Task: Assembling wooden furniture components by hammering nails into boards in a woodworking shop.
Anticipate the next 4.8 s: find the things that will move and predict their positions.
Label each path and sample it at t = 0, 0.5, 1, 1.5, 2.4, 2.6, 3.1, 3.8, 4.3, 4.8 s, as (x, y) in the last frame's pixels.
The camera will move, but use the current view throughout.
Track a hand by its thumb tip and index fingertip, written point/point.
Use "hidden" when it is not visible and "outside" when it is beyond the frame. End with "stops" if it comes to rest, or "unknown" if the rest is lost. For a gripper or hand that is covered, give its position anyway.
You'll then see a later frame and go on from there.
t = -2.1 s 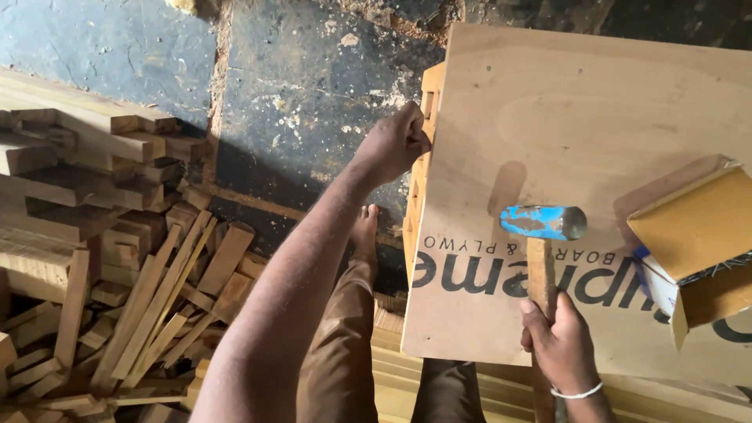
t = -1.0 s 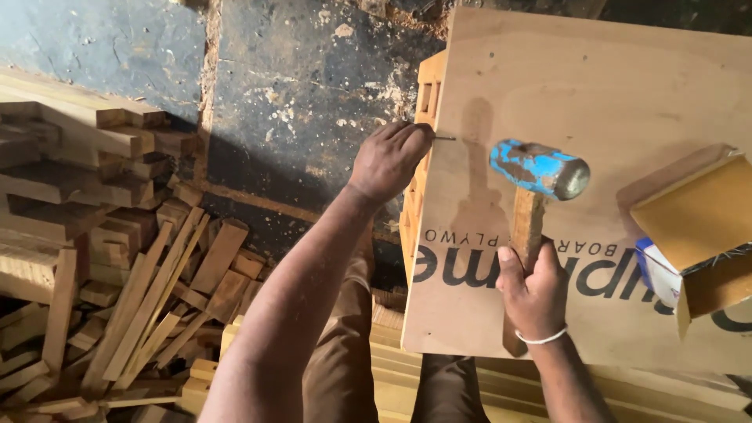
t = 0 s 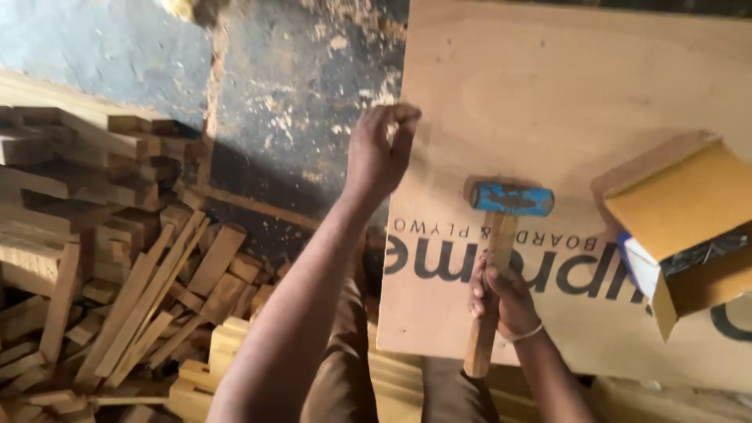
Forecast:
blue-headed hammer with wooden handle: (499, 241) (502, 245) (512, 212) (488, 170) (517, 235) (517, 237) (519, 240) (519, 239) (513, 138) (476, 134)
thin steel nail: (414, 114) (427, 112) (436, 121) (425, 114) (406, 102) (417, 110) (421, 108) (432, 91) (439, 98) hidden
left hand: (408, 122)/(414, 113) (424, 118)/(421, 113) (433, 120)/(430, 116) (433, 118)/(432, 113) (403, 110)/(396, 105) (415, 115)/(407, 109) (424, 113)/(415, 110) (431, 96)/(422, 85) (439, 100)/(429, 70) (436, 103)/(419, 63)
right hand: (493, 272)/(481, 265) (495, 273)/(482, 269) (488, 248)/(504, 241) (470, 207)/(495, 189) (493, 263)/(496, 265) (493, 262)/(497, 262) (494, 263)/(498, 260) (495, 265)/(498, 261) (496, 186)/(519, 171) (471, 174)/(497, 150)

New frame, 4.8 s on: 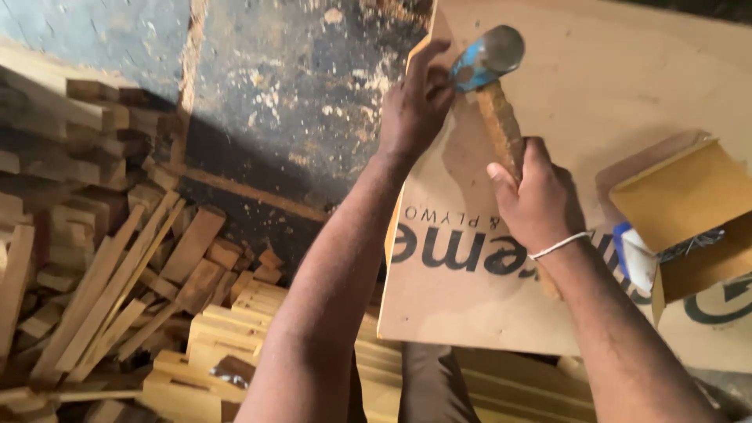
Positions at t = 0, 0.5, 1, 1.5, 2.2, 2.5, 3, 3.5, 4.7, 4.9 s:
blue-headed hammer with wooden handle: (502, 123) (496, 130) (496, 125) (494, 122) (606, 172) (616, 159) (619, 189) (480, 146) (494, 240) (494, 240)
left hand: (453, 89)/(441, 45) (411, 96)/(403, 70) (409, 101)/(402, 73) (408, 99)/(396, 75) (404, 94)/(396, 75) (405, 95)/(398, 79) (405, 97)/(400, 84) (405, 94)/(401, 83) (410, 90)/(382, 65) (415, 99)/(381, 69)
right hand: (495, 164)/(521, 140) (503, 163)/(528, 149) (494, 167)/(515, 151) (489, 163)/(508, 149) (526, 167)/(528, 166) (519, 179)/(528, 171) (517, 174)/(542, 159) (482, 172)/(502, 162) outside outside

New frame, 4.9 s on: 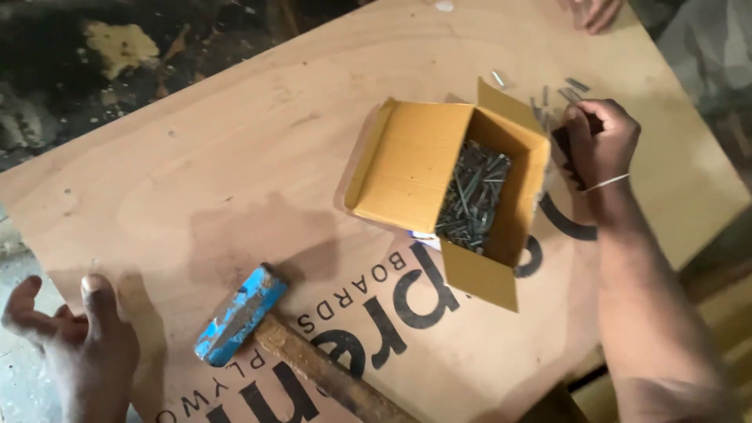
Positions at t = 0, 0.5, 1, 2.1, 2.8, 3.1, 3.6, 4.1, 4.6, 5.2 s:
blue-headed hammer with wooden handle: (300, 355) (300, 355) (300, 355) (300, 355) (300, 355) (300, 355) (300, 355) (300, 355) (299, 350) outside
thin steel nail: (569, 98) hidden hidden hidden hidden hidden hidden hidden hidden outside
left hand: (101, 285)/(28, 289) (128, 283)/(53, 290) (62, 370)/(9, 369) outside outside outside outside outside outside outside
right hand: (583, 113)/(581, 108) (498, 157)/(501, 152) (474, 339)/(474, 332) outside/(359, 395) outside/(361, 415) outside outside outside (338, 395)/(345, 341) outside

